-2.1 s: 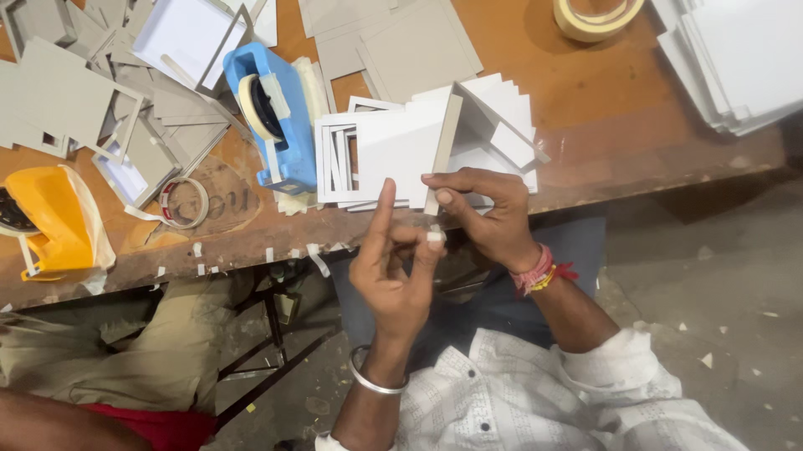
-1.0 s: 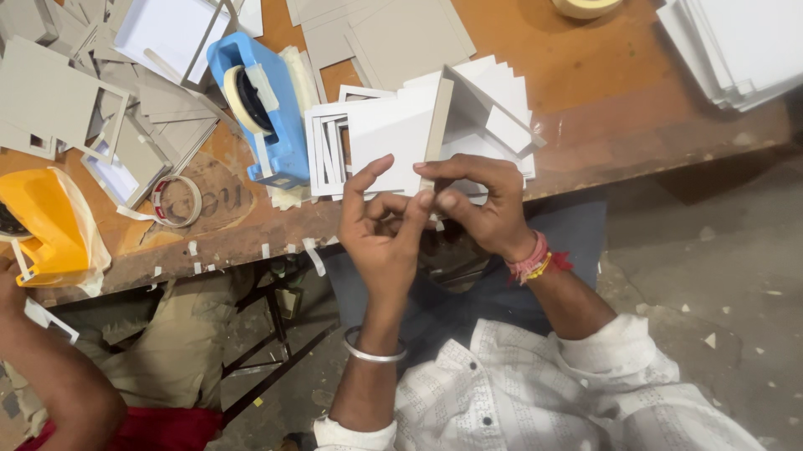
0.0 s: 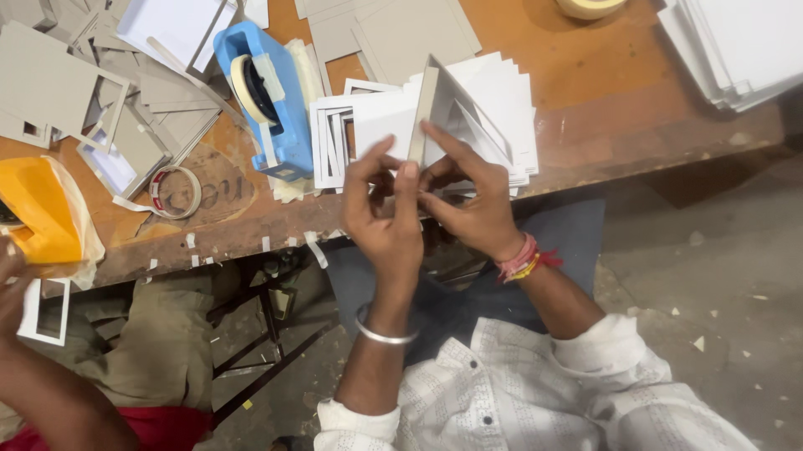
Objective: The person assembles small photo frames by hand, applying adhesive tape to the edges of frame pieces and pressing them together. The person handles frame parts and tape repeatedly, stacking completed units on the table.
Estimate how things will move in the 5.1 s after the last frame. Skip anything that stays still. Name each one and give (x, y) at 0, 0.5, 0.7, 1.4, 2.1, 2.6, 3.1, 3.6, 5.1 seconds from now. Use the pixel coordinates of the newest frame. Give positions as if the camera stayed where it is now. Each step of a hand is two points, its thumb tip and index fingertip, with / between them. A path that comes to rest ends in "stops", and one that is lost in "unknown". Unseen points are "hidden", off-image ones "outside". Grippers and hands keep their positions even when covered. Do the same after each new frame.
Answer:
grey cardboard frame box with window: (448, 119) (409, 151) (394, 141) (408, 154) stops
left hand: (411, 167)/(390, 141) (398, 207)/(375, 186) (404, 210)/(368, 184) (394, 208)/(365, 178) (395, 209)/(365, 178) (398, 209)/(369, 179) (398, 210)/(371, 181) (393, 209)/(368, 182) (260, 191)/(200, 183)
right hand: (417, 195)/(426, 125) (449, 201)/(487, 153) (426, 204)/(430, 157) (431, 197)/(429, 189) (435, 200)/(434, 189) (432, 200)/(430, 194) (426, 200)/(421, 191) (433, 201)/(428, 194) (429, 201)/(430, 192)

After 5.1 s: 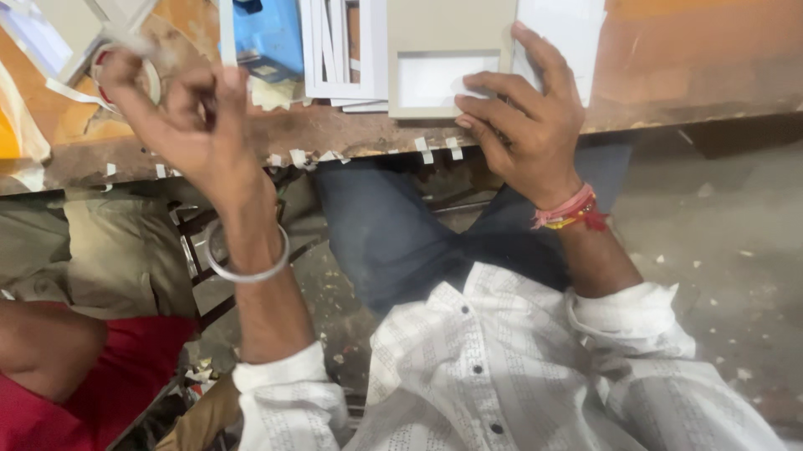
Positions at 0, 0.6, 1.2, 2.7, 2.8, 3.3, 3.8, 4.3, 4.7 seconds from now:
grey cardboard frame box with window: (450, 48) (452, 55) (454, 58) (469, 125) (471, 127) (503, 31) (452, 47) (444, 27) (446, 26)
short piece of masking tape: (136, 44) (348, 109) (366, 73) (334, 108) (330, 124) (363, 103) (395, 45) (372, 33) (379, 49)
left hand: (245, 76)/(159, 53) (401, 133)/(354, 109) (413, 113)/(373, 79) (424, 160)/(330, 114) (416, 152)/(323, 124) (440, 146)/(365, 105) (423, 117)/(385, 45) (412, 97)/(361, 31) (408, 106)/(373, 47)
right hand: (463, 116)/(467, 105) (467, 119)/(468, 109) (466, 120)/(472, 110) (468, 179)/(489, 158) (472, 188)/(495, 162) (468, 151)/(478, 93) (467, 116)/(458, 31) (473, 101)/(462, 15) (476, 100)/(475, 37)

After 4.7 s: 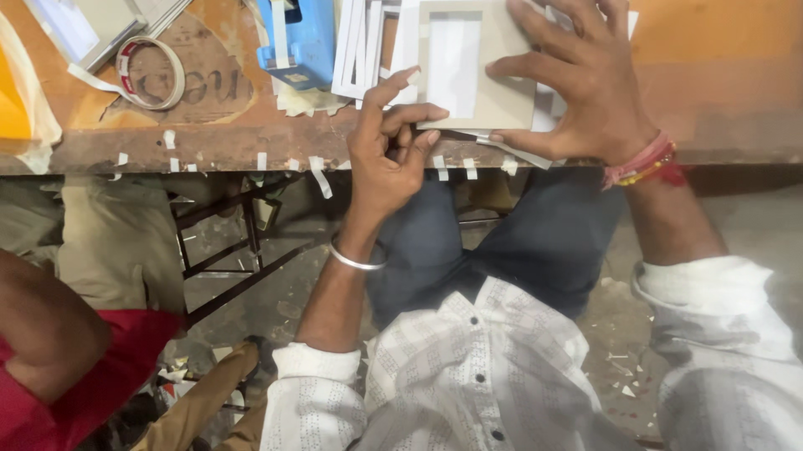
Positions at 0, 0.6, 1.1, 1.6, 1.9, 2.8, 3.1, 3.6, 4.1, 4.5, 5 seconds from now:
grey cardboard frame box with window: (478, 63) (480, 67) (478, 69) (479, 73) (480, 78) (482, 86) (481, 96) (471, 125) (483, 138) (480, 131) (455, 147)
short piece of masking tape: (414, 78) (398, 60) (396, 66) (396, 68) (447, 143) (480, 145) (474, 151) (465, 180) (481, 193) (477, 191) hidden
left hand: (434, 131)/(409, 76) (434, 128)/(396, 62) (439, 127)/(396, 71) (441, 126)/(396, 70) (448, 145)/(448, 147) (480, 155)/(479, 170) (475, 158)/(474, 168) (458, 184)/(459, 187) (449, 209)/(468, 202) (474, 191)/(484, 201) (445, 200)/(458, 211)
right hand: (499, 131)/(504, 74) (500, 137)/(507, 80) (504, 138)/(500, 87) (514, 141)/(502, 89) (512, 147)/(505, 97) (511, 158)/(509, 106) (507, 163)/(505, 113) (495, 201)/(493, 153) (482, 212)/(487, 154) (470, 204)/(477, 152) (537, 150)/(514, 74)

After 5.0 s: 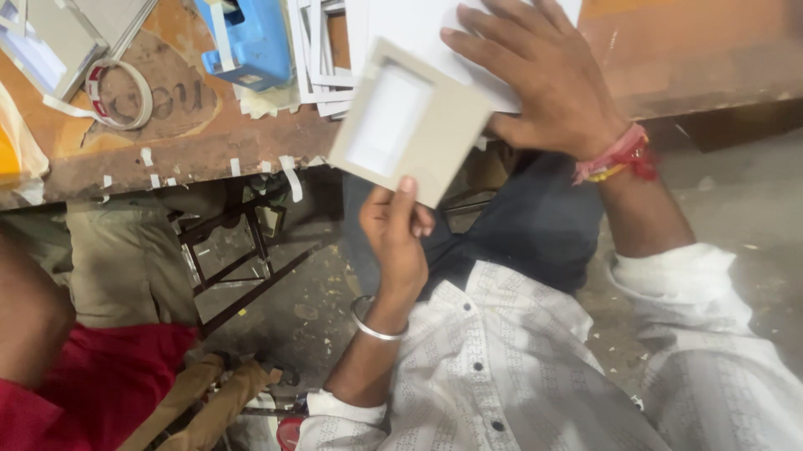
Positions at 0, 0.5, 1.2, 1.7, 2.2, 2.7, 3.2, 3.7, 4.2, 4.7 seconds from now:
grey cardboard frame box with window: (410, 123) (467, 195) (467, 89) (461, 73) (455, 63) (455, 63) (459, 62) (455, 58) stops
left hand: (407, 179)/(424, 189) (435, 230)/(444, 215) (418, 194)/(412, 188) (431, 138)/(385, 91) (424, 136)/(378, 91) (412, 124)/(396, 105) (408, 124)/(395, 107) (239, 100)/(224, 89) (198, 38)/(221, 51) (237, 103)/(249, 111)
right hand: (494, 114)/(454, 36) (543, 243)/(548, 157) (491, 160)/(473, 157) (527, 116)/(439, 131) (481, 131)/(484, 105) (448, 134)/(443, 34) (460, 125)/(450, 43) (467, 125)/(461, 49) (461, 126)/(452, 48) (461, 123)/(453, 43)

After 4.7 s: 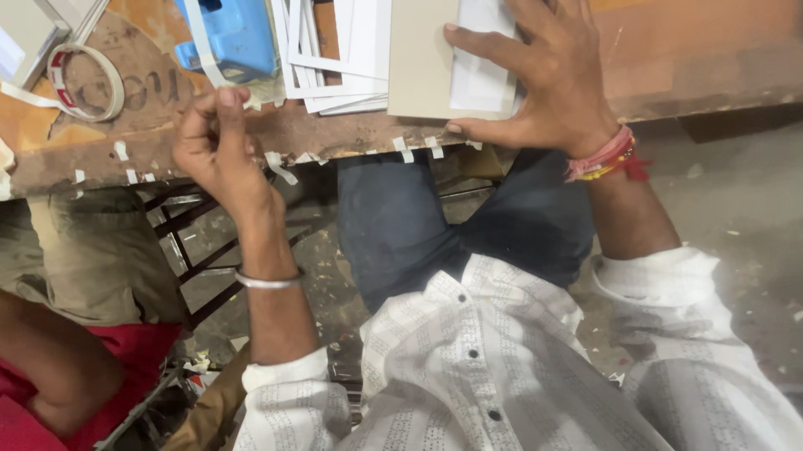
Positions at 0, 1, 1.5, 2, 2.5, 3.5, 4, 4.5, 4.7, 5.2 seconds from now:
grey cardboard frame box with window: (457, 54) (455, 57) (462, 61) (471, 61) (494, 64) (472, 43) (473, 19) outside outside outside
short piece of masking tape: hidden (127, 80) (352, 73) (359, 74) (345, 76) (329, 62) (344, 48) hidden hidden hidden
short piece of masking tape: hidden (222, 95) (427, 119) (437, 111) (474, 103) (435, 96) (437, 83) outside outside outside
left hand: (227, 94)/(239, 103) (228, 87)/(120, 71) (431, 122)/(364, 78) (437, 118)/(360, 75) (453, 114)/(347, 65) (400, 86)/(322, 55) (364, 56)/(330, 21) (364, 49)/(349, 19) (363, 49)/(346, 21) (359, 52)/(348, 27)
right hand: (464, 123)/(461, 39) (462, 124)/(462, 42) (469, 130)/(471, 42) (476, 128)/(482, 45) (508, 127)/(503, 39) (481, 117)/(484, 44) (478, 104)/(505, 80) outside outside outside

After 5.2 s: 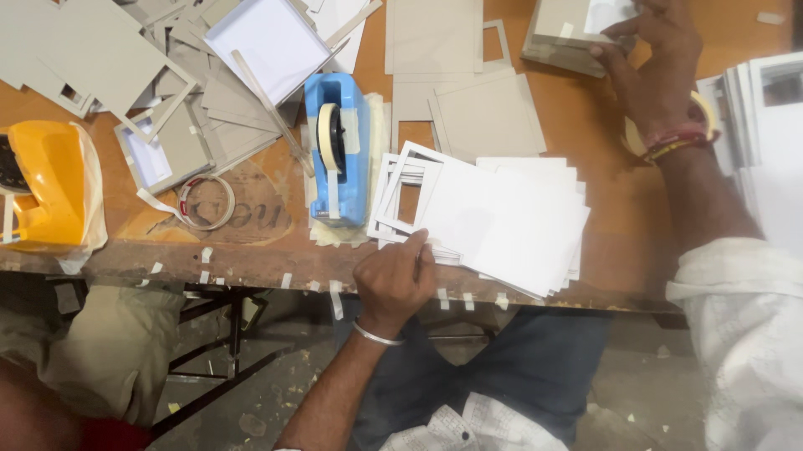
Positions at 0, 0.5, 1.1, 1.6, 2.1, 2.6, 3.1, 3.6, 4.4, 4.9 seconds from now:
flat white cardboard blank with window: (483, 218) (483, 218) (483, 218) (483, 218) (483, 218) (483, 218) (483, 218) (483, 218) (483, 218) (466, 226)
short piece of masking tape: hidden hidden hidden hidden hidden hidden hidden (406, 238) (378, 150) (403, 279)
left hand: (423, 243)/(421, 229) (419, 244)/(418, 231) (472, 314)/(436, 249) (479, 326)/(446, 242) (480, 325)/(447, 235) (468, 305)/(419, 249) (478, 330)/(416, 263) (384, 365)/(397, 220) (442, 224)/(373, 157) (454, 282)/(404, 237)
right hand: (594, 53)/(610, 38) (574, 118)/(646, 35) (543, 341)/(570, 261) (539, 323)/(537, 278) (542, 336)/(535, 299) (547, 312)/(554, 288) (582, 335)/(619, 315) (644, 366)/(737, 259) (492, 349)/(465, 261) (545, 275)/(540, 267)

